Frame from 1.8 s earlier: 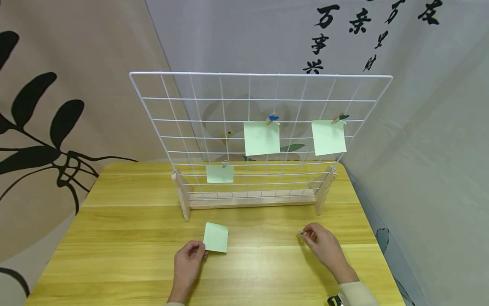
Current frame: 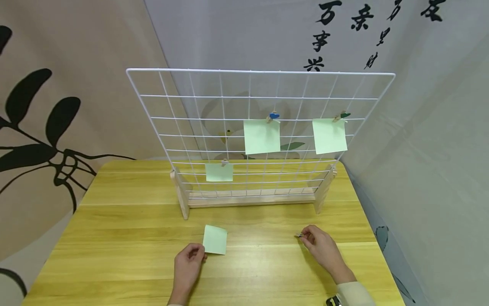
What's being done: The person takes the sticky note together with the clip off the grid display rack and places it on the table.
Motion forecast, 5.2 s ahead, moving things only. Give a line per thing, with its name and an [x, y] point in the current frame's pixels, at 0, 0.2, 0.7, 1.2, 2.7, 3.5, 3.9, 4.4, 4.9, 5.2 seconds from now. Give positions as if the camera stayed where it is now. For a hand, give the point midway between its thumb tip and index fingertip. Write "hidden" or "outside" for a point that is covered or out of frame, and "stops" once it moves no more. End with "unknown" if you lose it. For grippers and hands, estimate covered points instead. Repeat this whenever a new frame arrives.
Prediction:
left hand: [200, 247] [200, 247] [200, 248] [200, 248] [200, 250] [200, 244] [202, 228] [214, 206] [218, 202] [220, 198]
right hand: [296, 237] [297, 237] [296, 237] [297, 240] [298, 242] [301, 234] [299, 219] [289, 196] [287, 194] [285, 192]

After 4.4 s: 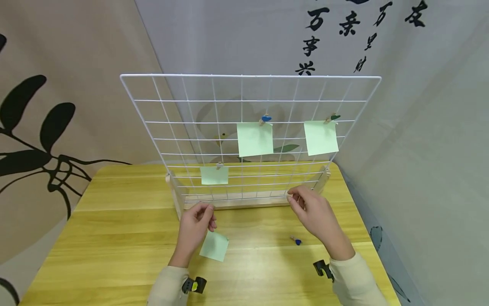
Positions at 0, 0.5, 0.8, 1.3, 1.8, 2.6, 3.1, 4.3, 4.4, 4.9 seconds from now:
left hand: [210, 209] [213, 204] [215, 201] [219, 193] [221, 190] [221, 180] [222, 176] [229, 167] [229, 166] [231, 163]
right hand: [283, 198] [281, 195] [279, 194] [275, 188] [278, 182] [276, 173] [276, 166] [276, 142] [275, 139] [272, 126]

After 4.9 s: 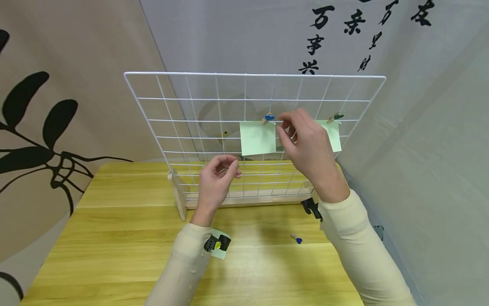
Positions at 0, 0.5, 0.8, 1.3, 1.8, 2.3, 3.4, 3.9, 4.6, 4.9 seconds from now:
left hand: [233, 162] [234, 159] [234, 156] [236, 155] [238, 155] [242, 155] [243, 155] [242, 155] [243, 162] [243, 164]
right hand: [275, 125] [274, 120] [273, 117] [267, 117] [264, 118] [262, 118] [263, 119] [264, 119] [266, 121] [266, 123]

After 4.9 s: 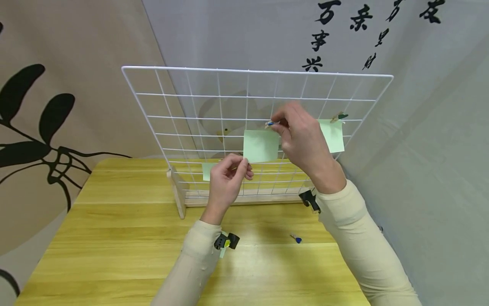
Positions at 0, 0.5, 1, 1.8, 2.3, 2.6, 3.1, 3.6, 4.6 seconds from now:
light green sticky note: [261, 146] [260, 151] [259, 157] [254, 168] [254, 176] [253, 179] [252, 184] [250, 188] [250, 197]
wooden clip with blue heart: [271, 124] [272, 125] [275, 128] [277, 135] [275, 144] [275, 150] [277, 159] [278, 162] [279, 169]
left hand: [244, 163] [243, 169] [242, 174] [238, 184] [239, 191] [237, 195] [237, 199] [235, 202] [236, 211]
right hand: [269, 122] [270, 123] [272, 127] [273, 135] [272, 145] [271, 151] [273, 160] [273, 163] [275, 170]

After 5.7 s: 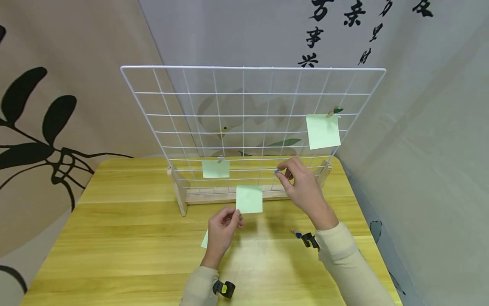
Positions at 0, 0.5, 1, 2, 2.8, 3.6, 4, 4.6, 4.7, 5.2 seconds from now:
light green sticky note: [249, 200] [249, 204] [250, 211] [245, 214] [247, 216] [250, 220] [251, 221] stops
wooden clip with blue heart: [277, 171] [281, 176] [283, 179] [289, 187] [293, 190] [296, 195] [297, 199] stops
left hand: [236, 213] [237, 218] [238, 225] [233, 228] [235, 230] [238, 232] [239, 233] stops
right hand: [273, 172] [276, 177] [278, 181] [282, 187] [287, 191] [291, 196] [292, 199] [292, 202] stops

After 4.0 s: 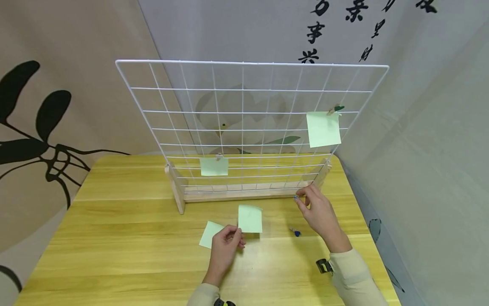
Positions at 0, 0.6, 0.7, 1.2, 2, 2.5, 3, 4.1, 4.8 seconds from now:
light green sticky note: [250, 219] [249, 221] [249, 221] [250, 223] [251, 225] [250, 226] stops
wooden clip with blue heart: [296, 197] [296, 199] [296, 199] [298, 200] [302, 205] [302, 207] [304, 208] [306, 211] [307, 214]
right hand: [291, 197] [291, 200] [291, 201] [292, 202] [296, 207] [296, 209] [298, 210] [300, 213] [301, 214]

